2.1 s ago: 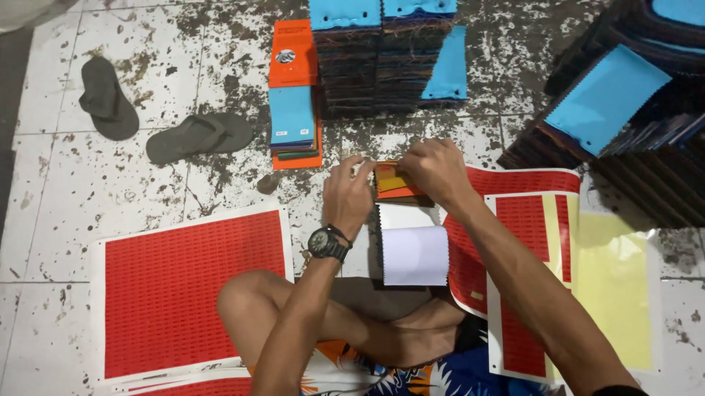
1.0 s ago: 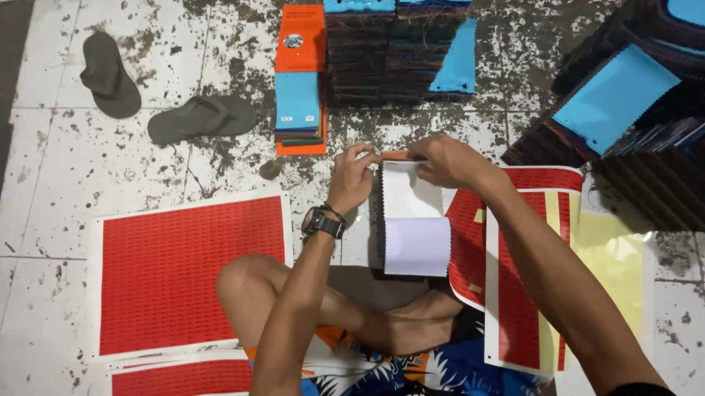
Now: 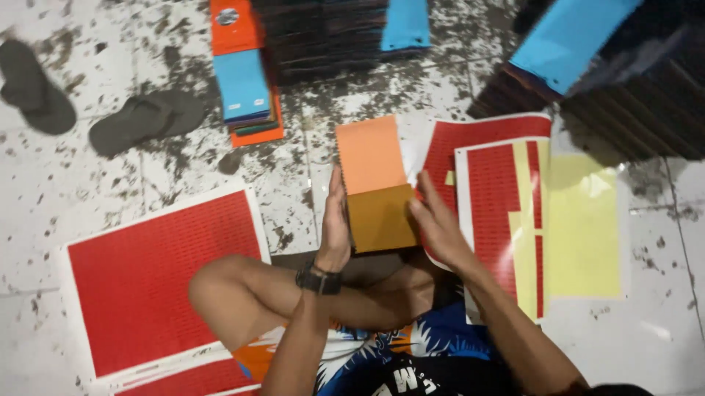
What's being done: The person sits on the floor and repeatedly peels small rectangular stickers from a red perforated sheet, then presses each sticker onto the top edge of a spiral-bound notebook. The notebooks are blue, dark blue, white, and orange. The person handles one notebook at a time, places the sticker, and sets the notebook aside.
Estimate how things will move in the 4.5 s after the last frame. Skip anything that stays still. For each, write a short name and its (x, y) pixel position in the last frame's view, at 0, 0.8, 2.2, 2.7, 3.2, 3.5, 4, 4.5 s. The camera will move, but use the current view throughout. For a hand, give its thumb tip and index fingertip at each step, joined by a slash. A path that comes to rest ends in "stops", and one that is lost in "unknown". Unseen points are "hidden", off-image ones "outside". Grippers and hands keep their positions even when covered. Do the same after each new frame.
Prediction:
red sticker sheet with exposed yellow backing: (538, 229) (544, 227) (567, 237) (559, 235) (561, 235) (557, 234) (562, 233) (553, 233)
left hand: (344, 186)/(340, 161) (455, 225)/(469, 214) (525, 231)/(520, 224) (512, 239)/(527, 206) (524, 223)/(511, 183) (515, 226)/(545, 194) (521, 216)/(494, 169) (509, 213)/(527, 172)
right hand: (413, 201)/(424, 172) (509, 220)/(528, 216) (537, 234)/(538, 228) (518, 233)/(522, 228) (512, 230)/(528, 221) (515, 227)/(520, 224) (524, 236)/(530, 220) (507, 220)/(516, 219)

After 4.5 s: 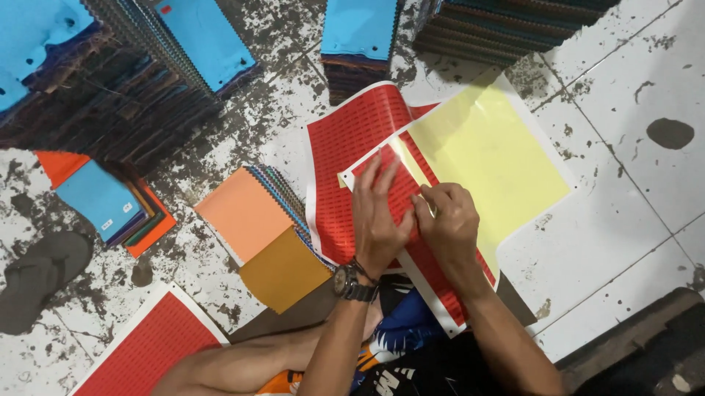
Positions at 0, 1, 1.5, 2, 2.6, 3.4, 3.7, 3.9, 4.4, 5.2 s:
fabric swatch book: (264, 238) (264, 238) (264, 238) (264, 238) (264, 238) (264, 238) (264, 238) (264, 238) (264, 238) (294, 225)
small red sticker: hidden hidden hidden hidden hidden hidden hidden (269, 223) (230, 251) (220, 197)
left hand: (407, 197)/(394, 160) (406, 197)/(365, 163) (396, 191)/(368, 159) (407, 182)/(381, 142) (385, 176)/(367, 152) (336, 186)/(325, 158) (281, 209)/(303, 188) (230, 233)/(270, 218) (187, 259)/(227, 252) (224, 232)/(224, 209)
right hand: (417, 196)/(423, 192) (420, 198)/(421, 185) (403, 191)/(422, 180) (414, 190)/(421, 190) (418, 192)/(428, 177) (394, 221)/(399, 214) (350, 225)/(358, 195) (308, 210)/(303, 195) (247, 242)/(243, 242) (236, 198)/(242, 194)

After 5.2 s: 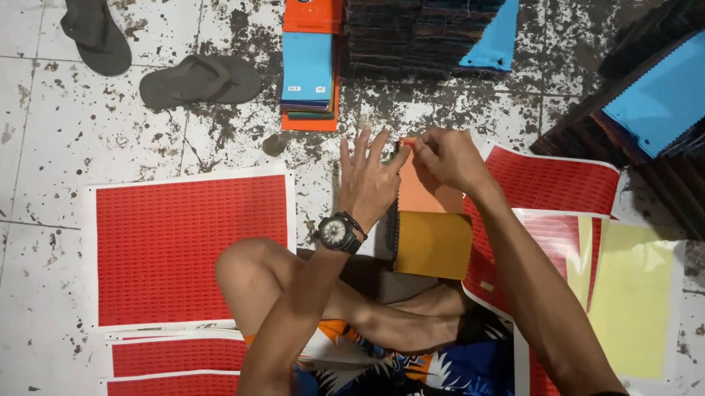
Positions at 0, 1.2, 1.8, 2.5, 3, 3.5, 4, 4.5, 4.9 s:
small red sticker: hidden hidden hidden hidden (405, 156) (407, 141) hidden hidden hidden
left hand: (391, 169)/(406, 152) (387, 158)/(402, 126) (386, 155)/(405, 149) (366, 160)/(382, 126) (383, 152)/(404, 126) (379, 157)/(402, 147) (380, 157)/(401, 143) (381, 150)/(391, 115) (375, 149)/(394, 125)

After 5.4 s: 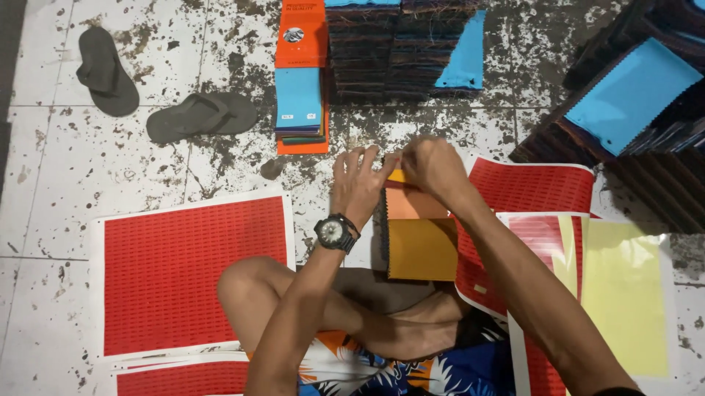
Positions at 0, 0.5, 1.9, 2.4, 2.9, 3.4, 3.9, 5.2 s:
left hand: (375, 170)/(388, 162) (365, 163)/(375, 136) (365, 153)/(369, 146) (371, 169)/(391, 160) (357, 163)/(368, 143) (392, 132)/(412, 118) (362, 151)/(364, 140) (367, 176)/(378, 158)
right hand: (406, 166)/(405, 161) (405, 173)/(403, 162) (404, 163)/(406, 165) (399, 166)/(400, 168) (412, 160)/(419, 164) (396, 186)/(394, 185) (402, 173)/(399, 174) (409, 166)/(411, 159)

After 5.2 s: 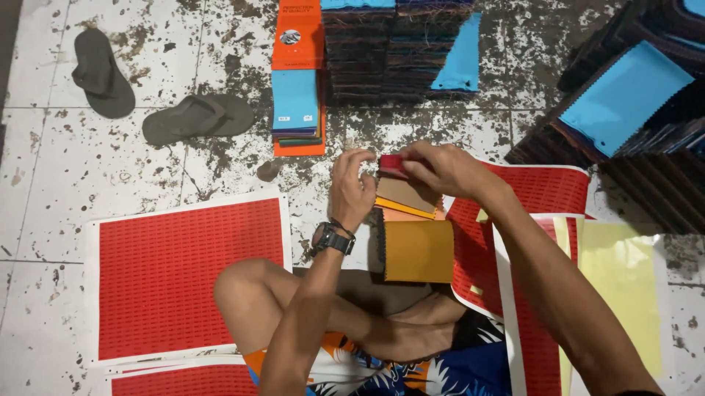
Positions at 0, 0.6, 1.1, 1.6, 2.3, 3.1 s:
red sticker sheet with exposed yellow backing: (585, 306) (585, 306) (585, 306) (585, 306) (582, 309) (591, 338)
left hand: (362, 177)/(374, 159) (356, 168)/(354, 150) (379, 174)/(391, 166) (384, 187)/(388, 169) (503, 288)/(508, 283) (500, 321)/(512, 279)
right hand: (404, 167)/(406, 160) (411, 168)/(399, 148) (423, 201)/(415, 183) (415, 291)/(418, 272) (556, 269)/(575, 242) (572, 264)/(595, 227)

